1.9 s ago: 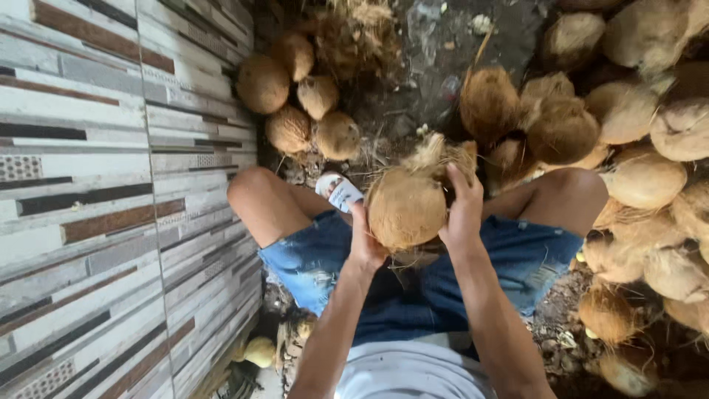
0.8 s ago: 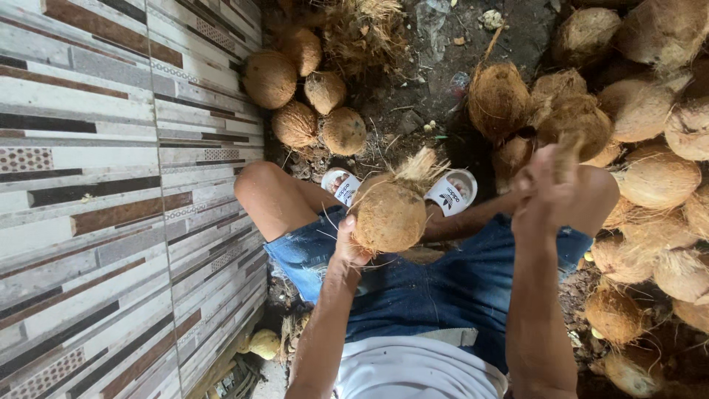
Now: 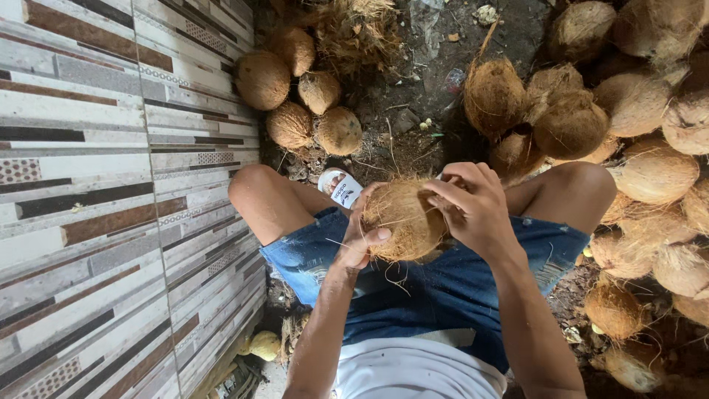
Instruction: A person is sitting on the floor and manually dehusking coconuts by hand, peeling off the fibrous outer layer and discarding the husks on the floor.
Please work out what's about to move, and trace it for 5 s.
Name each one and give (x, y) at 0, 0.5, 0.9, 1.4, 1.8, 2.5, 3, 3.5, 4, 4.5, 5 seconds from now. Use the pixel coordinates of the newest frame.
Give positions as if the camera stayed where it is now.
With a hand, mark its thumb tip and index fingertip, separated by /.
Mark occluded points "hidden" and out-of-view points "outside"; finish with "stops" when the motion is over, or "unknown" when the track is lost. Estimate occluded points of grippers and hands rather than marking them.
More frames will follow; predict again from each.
left hand: (393, 239)/(381, 184) (399, 244)/(386, 184) (396, 242)/(384, 186) (393, 244)/(381, 188) (396, 242)/(385, 185) (394, 245)/(381, 191) (402, 254)/(385, 192) (387, 251)/(380, 193) (387, 254)/(380, 195) (397, 248)/(388, 194) (387, 247)/(380, 195)
right hand: (438, 198)/(426, 191) (438, 193)/(437, 196) (436, 204)/(434, 193) (433, 190)/(436, 193) (449, 179)/(449, 187) (454, 191)/(451, 186) (433, 199)/(439, 203) (506, 179)/(498, 178) (446, 218)/(428, 212) (446, 193)/(434, 195) (445, 211)/(425, 206)

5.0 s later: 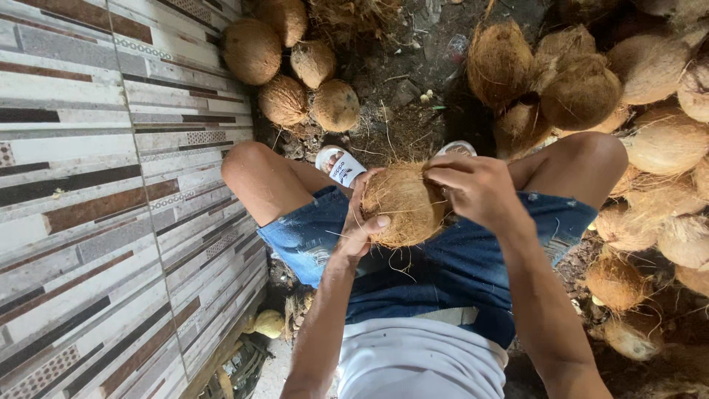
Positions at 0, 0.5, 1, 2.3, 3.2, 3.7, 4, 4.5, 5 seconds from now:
bunch of coconut husk fibres: hidden hidden hidden (499, 165) (463, 185) (462, 187) (462, 188) (476, 186) (479, 178)
left hand: (387, 227)/(379, 172) (397, 224)/(382, 166) (395, 224)/(384, 169) (416, 230)/(404, 169) (362, 194)/(383, 187) (376, 205)/(384, 184) (377, 205)/(385, 189) (375, 198)/(390, 189) (380, 205)/(398, 193)
right hand: (447, 188)/(426, 183) (440, 172)/(432, 169) (440, 179)/(424, 174) (502, 141)/(497, 143) (439, 181)/(429, 171) (452, 182)/(431, 184) (443, 178)/(436, 181) (446, 184)/(437, 168) (467, 170)/(465, 177)

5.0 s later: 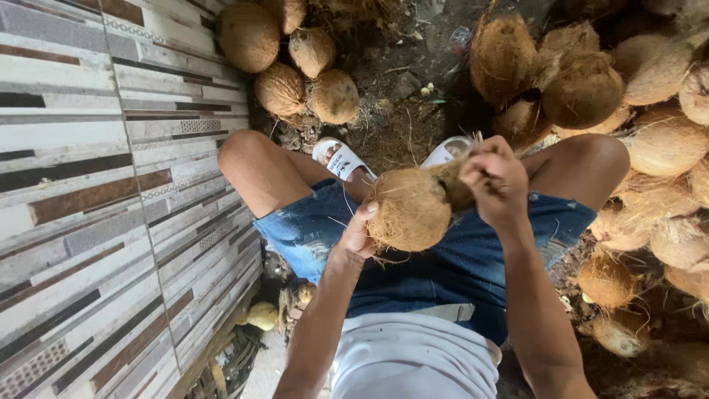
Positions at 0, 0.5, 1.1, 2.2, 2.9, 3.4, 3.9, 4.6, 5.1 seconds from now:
brown coconut with a husk tuft: (408, 209) (419, 207) (401, 198) (408, 202) (410, 214) (404, 210) (407, 192) (404, 209) (411, 203)
bunch of coconut husk fibres: (483, 177) (554, 146) (464, 183) (469, 176) (473, 184) (470, 177) (477, 162) (469, 182) (473, 173)
left hand: (380, 201)/(397, 189) (388, 213)/(402, 176) (377, 196)/(381, 171) (371, 194)/(397, 186) (372, 202)/(402, 197) (369, 189)/(403, 189) (387, 214)/(385, 176) (363, 195)/(403, 180) (382, 201)/(404, 188)
right hand: (472, 168)/(469, 175) (576, 149)/(580, 149) (439, 177)/(451, 180) (456, 171)/(458, 194) (476, 178)/(490, 202) (445, 174)/(452, 198) (464, 157)/(468, 185) (452, 179)/(477, 209) (470, 178)/(484, 194)

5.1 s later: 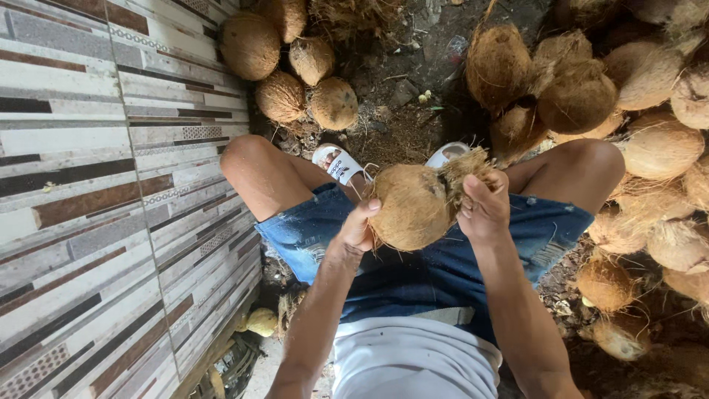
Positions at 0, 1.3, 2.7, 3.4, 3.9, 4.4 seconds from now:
brown coconut with a husk tuft: (409, 207) (406, 198) (389, 190) (396, 201) (407, 206) (396, 198)
bunch of coconut husk fibres: (470, 177) (484, 195) (451, 164) (465, 174) (485, 164) (486, 163)
left hand: (381, 205)/(402, 193) (380, 194)/(400, 182) (353, 186)/(379, 170) (367, 198)/(389, 183) (373, 203)/(399, 190) (369, 200)/(385, 178)
right hand: (466, 183)/(481, 197) (475, 174)/(468, 204) (440, 170)/(450, 152) (437, 165)/(446, 188) (514, 125)/(500, 149) (466, 153)/(461, 150)

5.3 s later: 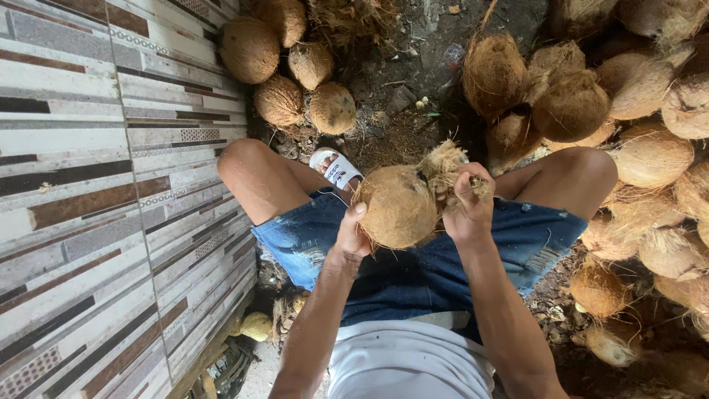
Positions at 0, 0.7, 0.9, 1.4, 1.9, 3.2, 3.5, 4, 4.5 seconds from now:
brown coconut with a husk tuft: (397, 206) (392, 207) (394, 208) (394, 209) (412, 213) (393, 203) (396, 201) (396, 193) (363, 175)
bunch of coconut husk fibres: (470, 186) (472, 156) (468, 164) (458, 171) (464, 178) (454, 165) (460, 169) (468, 170) (569, 195)
left hand: (364, 202)/(386, 185) (363, 208)/(379, 180) (366, 208)/(377, 180) (377, 212)/(374, 181) (377, 206)/(403, 190) (381, 207)/(370, 175) (359, 199)/(382, 182) (352, 185)/(387, 169) (322, 186)/(348, 150)
right hand: (468, 175)/(463, 190) (465, 166)/(470, 141) (459, 162)/(456, 147) (447, 166)/(447, 183) (485, 175)/(472, 172) (434, 168)/(441, 163) (450, 163)/(447, 168) (489, 150)/(473, 152) (595, 163)/(583, 176)

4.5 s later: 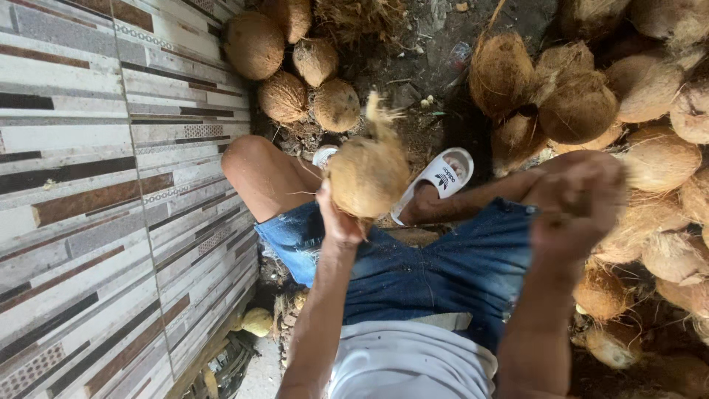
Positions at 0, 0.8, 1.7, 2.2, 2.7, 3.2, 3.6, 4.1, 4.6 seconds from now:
brown coconut with a husk tuft: (368, 176) (398, 208) (400, 216) (398, 213) (404, 220) (402, 219) (401, 215) (418, 218) (410, 215)
bunch of coconut husk fibres: (576, 202) (453, 176) (503, 157) (463, 178) (466, 186) (502, 180) (463, 177) (480, 180) (469, 172)
left hand: (326, 187)/(353, 151) (380, 219)/(374, 174) (376, 222)/(376, 188) (380, 215)/(371, 187) (370, 219)/(393, 194) (359, 213)/(391, 196) (382, 220)/(378, 185) (383, 213)/(406, 198) (392, 217)/(394, 185)
right hand: (604, 169)/(591, 183) (434, 176)/(448, 183) (493, 144)/(500, 126) (442, 172)/(448, 187) (473, 166)/(467, 180) (489, 163)/(490, 154) (430, 171)/(450, 175) (484, 164)/(481, 186) (440, 169)/(473, 187)

